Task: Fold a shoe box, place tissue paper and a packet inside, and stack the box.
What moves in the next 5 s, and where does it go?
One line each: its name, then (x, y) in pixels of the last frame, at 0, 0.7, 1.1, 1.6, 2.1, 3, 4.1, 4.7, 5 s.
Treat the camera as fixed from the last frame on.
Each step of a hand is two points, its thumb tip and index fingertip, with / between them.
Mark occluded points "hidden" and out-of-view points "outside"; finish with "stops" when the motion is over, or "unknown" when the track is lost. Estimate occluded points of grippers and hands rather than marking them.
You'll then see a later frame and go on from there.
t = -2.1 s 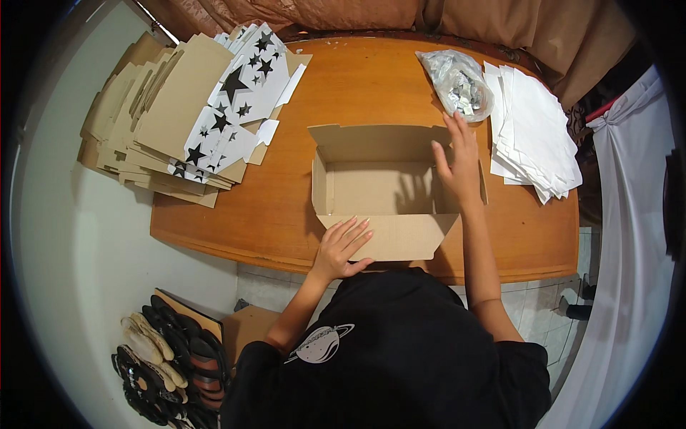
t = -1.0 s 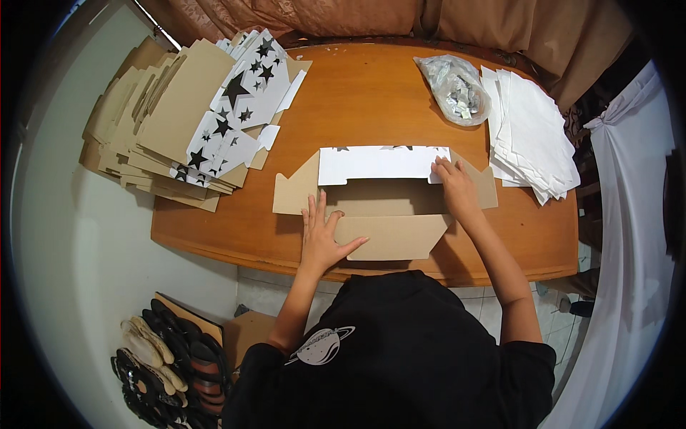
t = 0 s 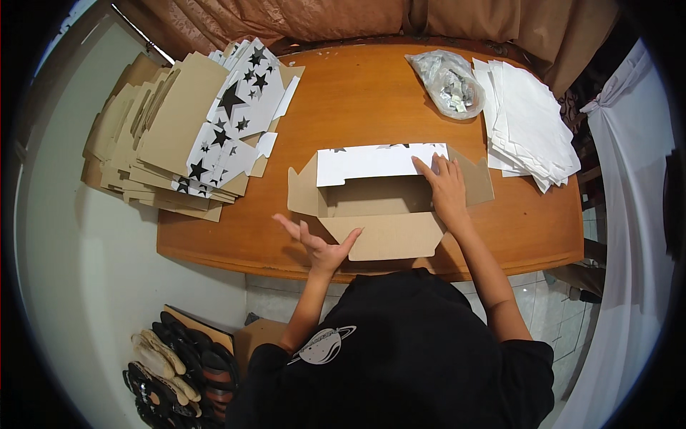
star-patterned shoe box: (383, 196) (382, 196) (381, 197) (383, 191) (389, 194) (384, 192) (383, 182) stops
left hand: (357, 230)/(304, 220) (360, 234)/(342, 205) (359, 231)/(342, 210) (355, 222)/(340, 198) (407, 235)/(404, 181) (405, 233)/(402, 179) (342, 212)/(331, 199) (381, 219)/(378, 203) (382, 220)/(378, 204)
right hand: (436, 178)/(422, 159) (435, 178)/(417, 160) (436, 178)/(418, 159) (446, 202)/(437, 186) (467, 207)/(484, 182) (402, 228)/(417, 201) (438, 197)/(443, 175) (401, 218)/(410, 192) (402, 217)/(410, 195)

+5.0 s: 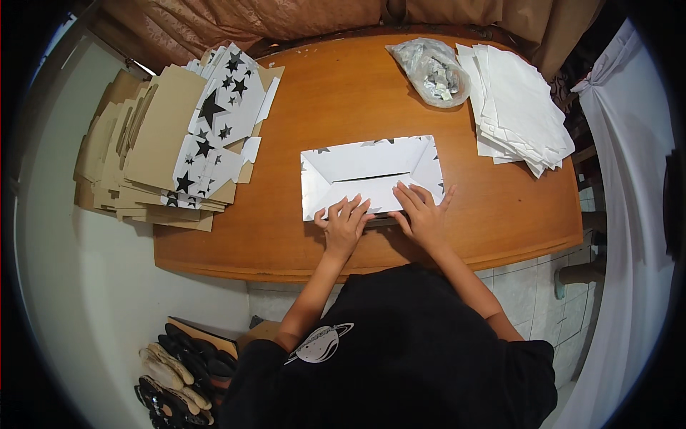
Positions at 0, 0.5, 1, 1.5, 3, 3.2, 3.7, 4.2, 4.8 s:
star-patterned shoe box: (371, 178) (371, 178) (371, 179) (369, 178) (402, 121) (398, 162) (387, 173) (387, 175) (389, 167)
left hand: (372, 217)/(366, 202) (370, 201)/(357, 182) (377, 186)/(356, 159) (381, 192)/(359, 148) (371, 199)/(351, 120) (301, 176)/(321, 132) (314, 163)/(314, 140) (404, 172)/(390, 145) (484, 161)/(488, 139)
right hand: (392, 213)/(399, 191) (392, 214)/(398, 188) (397, 212)/(400, 188) (391, 201)/(388, 174) (424, 201)/(475, 148) (421, 217)/(429, 190) (405, 233)/(393, 225) (428, 220)/(426, 204) (493, 152)/(499, 142)

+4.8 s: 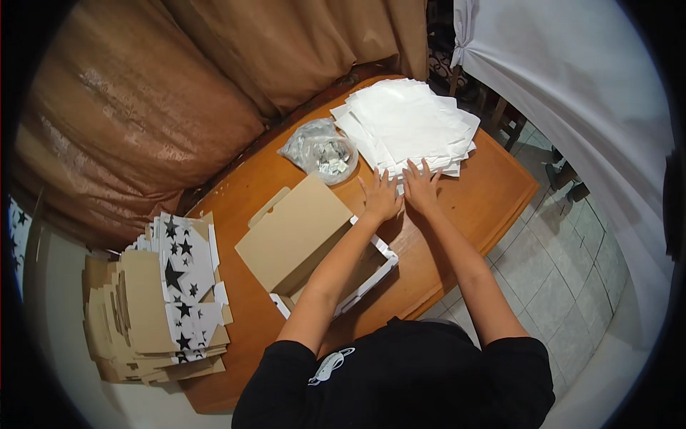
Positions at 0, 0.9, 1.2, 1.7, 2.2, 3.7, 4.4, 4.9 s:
white tissue paper sheet: (401, 127) (397, 175) (373, 175) (320, 242) (311, 256) (314, 251) (313, 251) (324, 256)
left hand: (402, 198)/(395, 178) (382, 183)/(368, 170) (363, 178)/(348, 156) (306, 275)/(288, 255) (298, 287)/(287, 278) (344, 309)/(359, 293) (341, 314)/(353, 280) (325, 320)/(338, 279)
right hand: (406, 184)/(406, 172) (397, 247)/(392, 230) (420, 220)/(416, 208) (372, 228)/(368, 212) (360, 238)/(348, 223) unknown

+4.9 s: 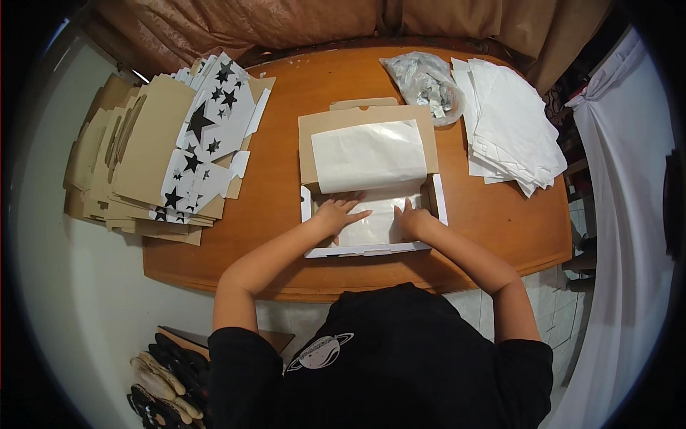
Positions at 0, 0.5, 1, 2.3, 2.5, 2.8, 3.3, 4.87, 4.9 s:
white tissue paper sheet: (370, 182) (375, 179) (373, 187) (371, 181) (374, 179) (374, 181) (373, 190) (375, 208) (375, 208)
small packet: hidden hidden (446, 110) (326, 225) stops
left hand: (332, 245)/(370, 213) (380, 219)/(391, 198) (434, 125)/(437, 111) (298, 158)/(291, 145) (303, 158)/(298, 150) (314, 158)/(304, 148) (327, 169)/(321, 153) (329, 190)/(299, 169) (325, 184)/(295, 167)
right hand: (409, 235)/(395, 206) (416, 210)/(411, 196) (443, 125)/(443, 120) (417, 170)/(421, 152) (429, 156)/(437, 140) (422, 160)/(431, 141) (428, 166)/(431, 144) (419, 199)/(433, 175) (420, 194)/(434, 172)

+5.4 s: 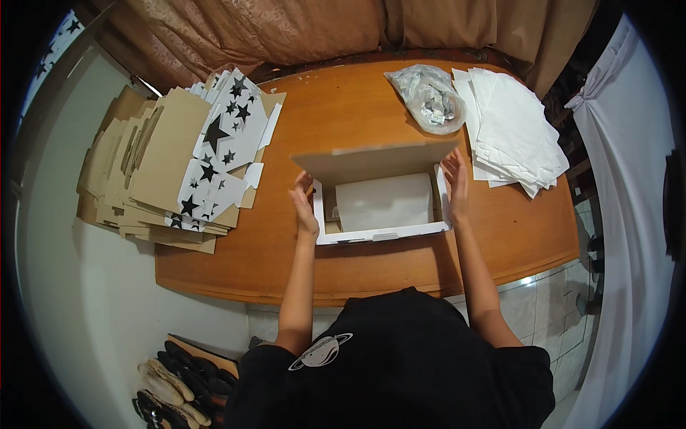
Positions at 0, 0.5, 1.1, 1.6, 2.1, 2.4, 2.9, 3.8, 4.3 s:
left hand: (287, 192)/(304, 171) (335, 260)/(310, 227) (358, 240)/(312, 228) (358, 239)/(312, 228) (355, 240)/(311, 228) (365, 243)/(353, 231) (369, 244)/(365, 235) (370, 239)/(367, 236) (341, 201)/(340, 181)
right hand: (460, 166)/(451, 152) (447, 233)/(447, 209) (416, 233)/(445, 209) (417, 233)/(430, 217) (418, 236)/(426, 217) (413, 235)/(421, 216) (384, 242)/(382, 230) stops

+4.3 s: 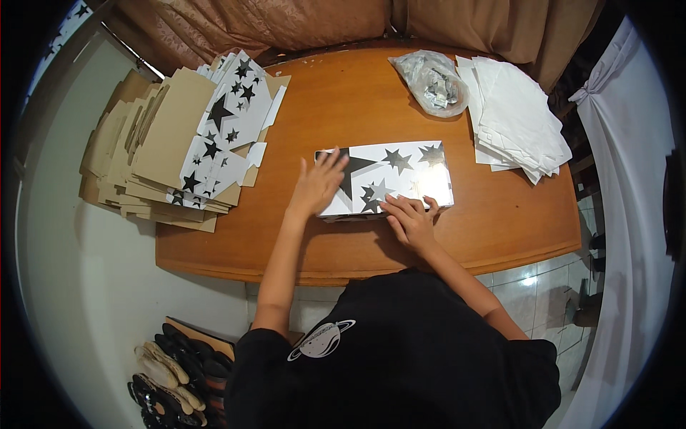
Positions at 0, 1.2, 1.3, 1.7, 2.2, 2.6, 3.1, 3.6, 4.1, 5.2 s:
star-patterned shoe box: (383, 179) (383, 175) (384, 174) (377, 186) (257, 181) (103, 85) hidden hidden hidden hidden
left hand: (343, 178)/(343, 159) (427, 223)/(453, 175) (424, 220)/(453, 172) (397, 237)/(445, 155) (310, 242)/(300, 116) (144, 200)/(95, 182) unknown
right hand: (388, 217)/(386, 207) (430, 232)/(447, 202) (431, 234)/(446, 202) (435, 195)/(432, 170) (367, 168)/(333, 135) (208, 98)/(196, 42) unknown

